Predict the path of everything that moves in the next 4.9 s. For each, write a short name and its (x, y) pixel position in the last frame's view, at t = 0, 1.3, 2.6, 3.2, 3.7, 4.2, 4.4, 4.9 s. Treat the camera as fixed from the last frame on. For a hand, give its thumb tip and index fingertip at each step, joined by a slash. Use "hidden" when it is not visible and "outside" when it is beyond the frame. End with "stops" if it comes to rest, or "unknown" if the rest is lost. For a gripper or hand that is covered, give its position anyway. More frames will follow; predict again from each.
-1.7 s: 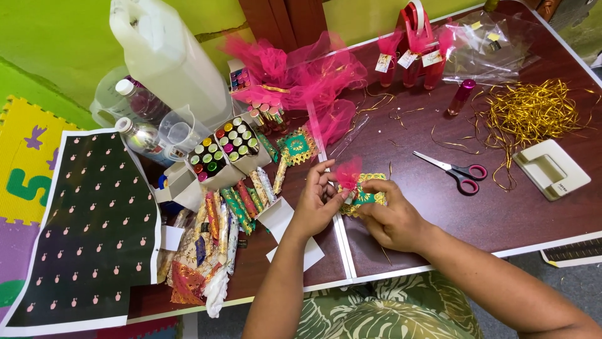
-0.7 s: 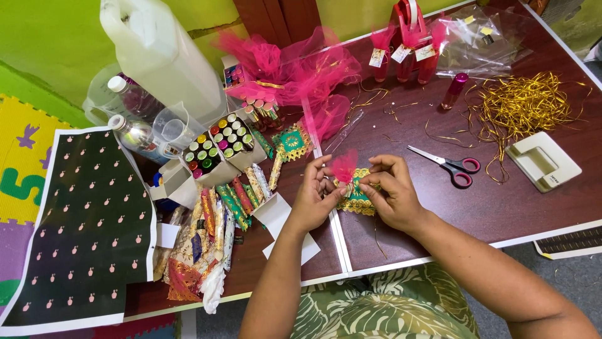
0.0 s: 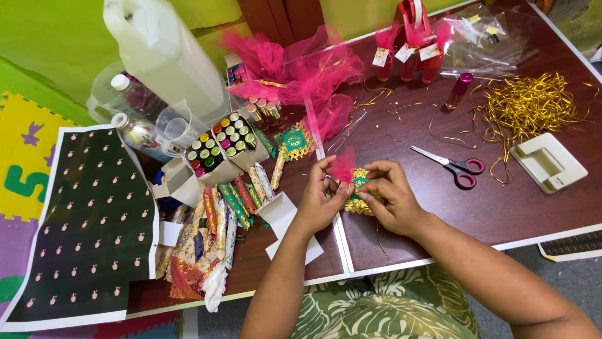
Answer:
left hand: (350, 192)/(334, 157) (347, 190)/(344, 189) (335, 187)/(336, 195) (324, 182)/(331, 183) (341, 191)/(329, 177) (336, 193)/(333, 194) (335, 191)/(331, 194) (356, 202)/(350, 204)
right hand: (363, 193)/(361, 190) (360, 178)/(358, 180) (363, 178)/(364, 187) (362, 176)/(357, 177) (361, 190)/(352, 169) (353, 190)/(352, 175) stops

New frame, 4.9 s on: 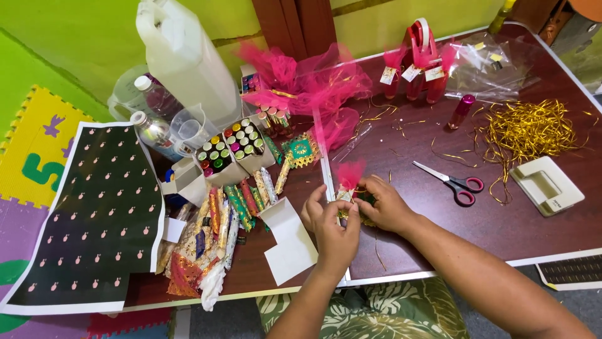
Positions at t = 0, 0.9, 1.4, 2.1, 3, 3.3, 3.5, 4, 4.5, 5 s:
small bottle wrapped in pink tulle with a white tag: (349, 186) (348, 187) (348, 186) (352, 187) (350, 185) (347, 186) (347, 186) (354, 186) (364, 181) (374, 173)
left hand: (355, 209)/(349, 210) (356, 210)/(353, 213) (337, 204)/(327, 199) (333, 202)/(330, 197) (336, 177)/(333, 178) (331, 178)/(328, 179) (325, 175)/(322, 176) (327, 178)/(331, 184) (338, 186)/(339, 182) (356, 201)/(355, 187)
right hand: (355, 200)/(355, 188) (353, 201)/(357, 190) (350, 201)/(358, 194) (351, 200)/(360, 192) (353, 198)/(356, 188) (353, 197)/(355, 187) (353, 200)/(357, 188) (350, 197)/(349, 184) (356, 191)/(358, 176) (364, 185)/(369, 167)

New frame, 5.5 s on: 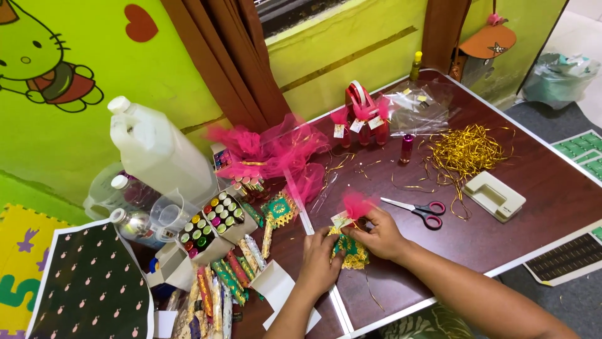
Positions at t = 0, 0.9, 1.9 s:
small bottle wrapped in pink tulle with a white tag: (354, 215) (415, 113) (399, 119)
right hand: (344, 228)/(346, 215) (408, 129)/(410, 122) (393, 133)/(400, 117)

